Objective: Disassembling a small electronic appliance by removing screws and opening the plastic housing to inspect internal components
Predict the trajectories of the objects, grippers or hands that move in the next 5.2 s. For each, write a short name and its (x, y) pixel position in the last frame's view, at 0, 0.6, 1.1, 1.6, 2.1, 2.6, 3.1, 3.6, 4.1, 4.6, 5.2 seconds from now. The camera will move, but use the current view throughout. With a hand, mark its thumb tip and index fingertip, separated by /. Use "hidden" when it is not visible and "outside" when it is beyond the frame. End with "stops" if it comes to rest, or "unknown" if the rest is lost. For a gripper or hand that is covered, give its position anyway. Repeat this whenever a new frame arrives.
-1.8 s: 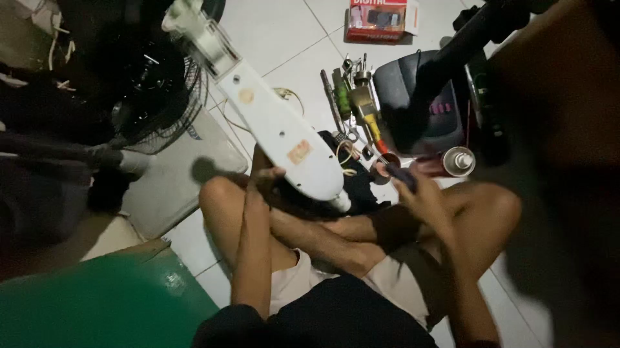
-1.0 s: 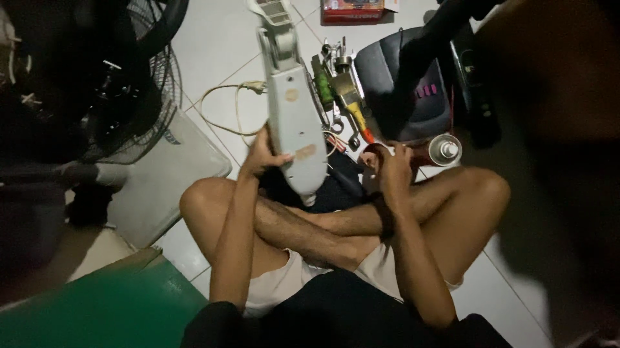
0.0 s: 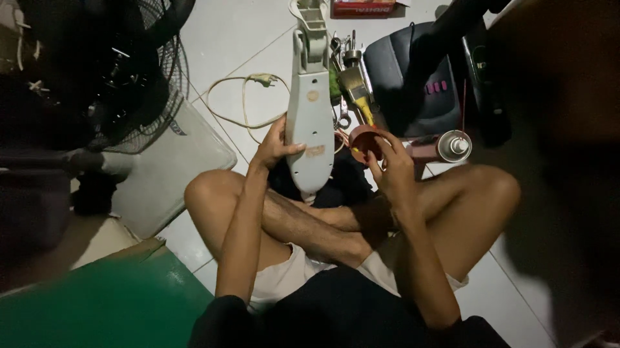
white plastic fan neck housing: (311, 124) (307, 120) (310, 120) (310, 122) (312, 122) (311, 123) (293, 102) (273, 95) stops
small red plastic cap: (365, 143) (370, 159) (368, 161) (366, 161) (363, 163) (364, 162) (363, 161) (364, 163) (375, 158) stops
left hand: (306, 149)/(305, 115) (303, 142)/(301, 113) (305, 143)/(303, 113) (305, 146)/(304, 114) (306, 145)/(306, 111) (305, 145)/(304, 111) (290, 118)/(289, 105) (256, 93)/(276, 91) (255, 99)/(277, 91) (255, 100)/(276, 96) (261, 101)/(280, 98)
right hand: (369, 151)/(374, 137) (375, 163)/(375, 152) (378, 163)/(376, 158) (370, 166)/(378, 155) (370, 150)/(374, 151) (372, 161)/(375, 151) (374, 162)/(375, 158) (378, 168)/(377, 162) (373, 159)/(382, 159) (389, 157)/(393, 150) (379, 167)/(382, 163)

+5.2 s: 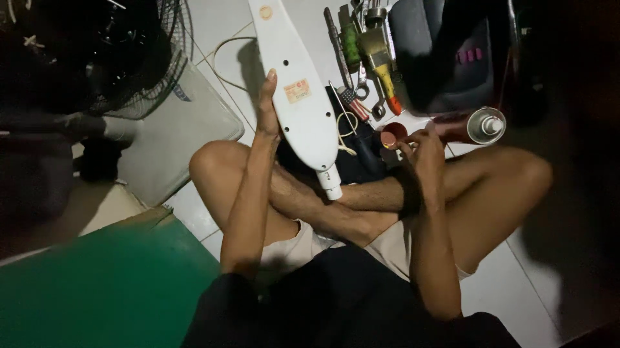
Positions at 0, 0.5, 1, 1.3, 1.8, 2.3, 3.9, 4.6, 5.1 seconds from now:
white plastic fan neck housing: (289, 64) (291, 67) (314, 86) (322, 92) (296, 82) (317, 115) (347, 141) (345, 142) (304, 103)
left hand: (273, 68)/(294, 64) (277, 70)/(295, 67) (313, 102)/(300, 68) (315, 112)/(311, 73) (283, 106)/(286, 82) (305, 123)/(329, 101) (335, 139)/(360, 125) (333, 138)/(353, 125) (292, 96)/(319, 100)
right hand: (396, 145)/(400, 141) (408, 138)/(409, 135) (381, 118)/(385, 116) (352, 109)/(351, 103) (377, 127)/(376, 123) (360, 100)/(363, 89) (422, 112)/(428, 75) (403, 113)/(408, 98) (344, 179)/(353, 155)

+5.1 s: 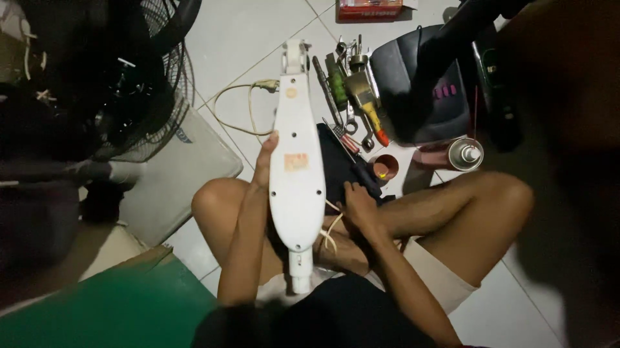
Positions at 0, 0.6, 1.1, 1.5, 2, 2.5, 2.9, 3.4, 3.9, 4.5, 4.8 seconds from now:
white plastic fan neck housing: (295, 140) (316, 143) (299, 126) (300, 120) (304, 119) (306, 124) (312, 131) (316, 134) (319, 133) (316, 137) (312, 136)
screwdriver with dark blue handle: (356, 166) (357, 168) (373, 163) (363, 146) (333, 134) (332, 150) (384, 147) (397, 146) (402, 139) (396, 149) (391, 144)
left hand: (285, 134)/(310, 136) (305, 142)/(312, 138) (293, 125)/(295, 112) (292, 122)/(290, 106) (299, 122)/(294, 103) (306, 131)/(293, 102) (316, 138)/(299, 107) (319, 141)/(305, 112) (322, 141)/(306, 117) (322, 146)/(300, 120) (320, 144)/(297, 121)
right hand: (339, 208)/(346, 184) (366, 189)/(366, 174) (395, 171)/(408, 154) (429, 150)/(454, 134) (399, 135)/(424, 115) (400, 165)/(420, 129) (427, 171)/(486, 118) (442, 156)/(476, 126) (459, 145)/(482, 108) (457, 159)/(486, 126) (449, 162)/(482, 133)

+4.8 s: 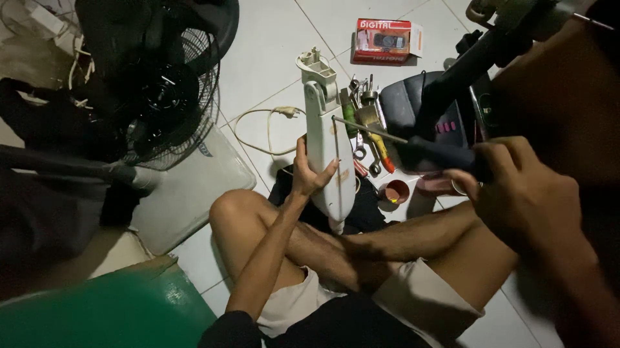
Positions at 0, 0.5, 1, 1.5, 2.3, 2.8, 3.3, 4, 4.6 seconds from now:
left hand: (336, 162)/(316, 141) (338, 163)/(310, 128) (340, 162)/(307, 124) (340, 163)/(309, 123) (327, 154)/(314, 121) (330, 157)/(325, 134) stops
right hand: (455, 179)/(484, 155) (474, 172)/(484, 142) (472, 180)/(477, 146) (467, 164)/(503, 158) (446, 193)/(477, 148) (454, 180)/(482, 137) (474, 161)/(504, 149) (448, 189)/(485, 133) (441, 189)/(476, 146)

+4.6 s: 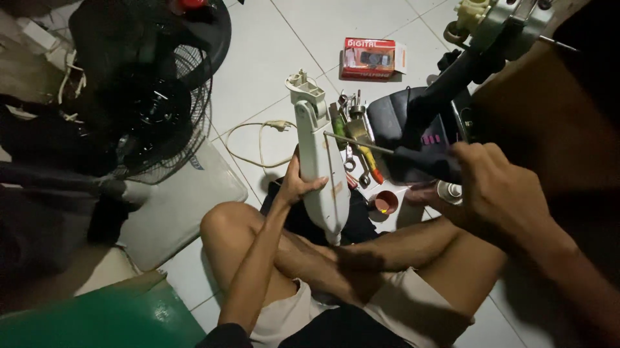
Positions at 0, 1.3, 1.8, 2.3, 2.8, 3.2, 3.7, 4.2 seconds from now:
right hand: (425, 197)/(455, 156) (439, 192)/(443, 155) (438, 182)/(439, 146) (425, 171)/(436, 143) (408, 190)/(423, 150) (418, 167)/(425, 150) (403, 186)/(404, 145) (416, 171)/(417, 151)

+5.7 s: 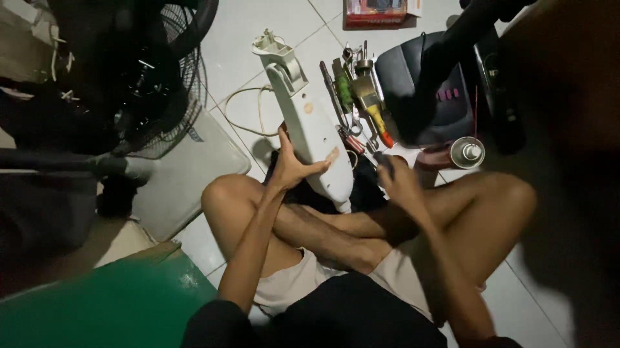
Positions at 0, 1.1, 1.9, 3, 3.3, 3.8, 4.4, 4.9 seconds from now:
white plastic fan neck housing: (312, 133) (309, 123) (302, 118) (306, 113) (308, 112) (310, 114) (314, 112) (310, 108)
screwdriver with dark blue handle: (378, 158) (363, 164) (363, 164) (363, 164) (363, 164) (363, 164) (363, 164) hidden
small red plastic cap: (398, 162) (388, 164) (379, 159) (381, 152) (382, 153) (380, 153) (395, 164) (399, 163)
left hand: (332, 166)/(289, 123) (287, 130)/(309, 127) (285, 132)/(306, 126) (293, 132)/(310, 124) (297, 131)/(313, 127) (301, 134)/(316, 129) (311, 135)/(315, 124) (310, 131)/(313, 124)
right hand: (378, 165)/(382, 157) (389, 167)/(397, 157) (378, 171)/(384, 162) (377, 166)/(389, 156) (393, 156)/(395, 148) (389, 162)/(395, 149) (391, 170)/(400, 161) (364, 175)/(368, 165)

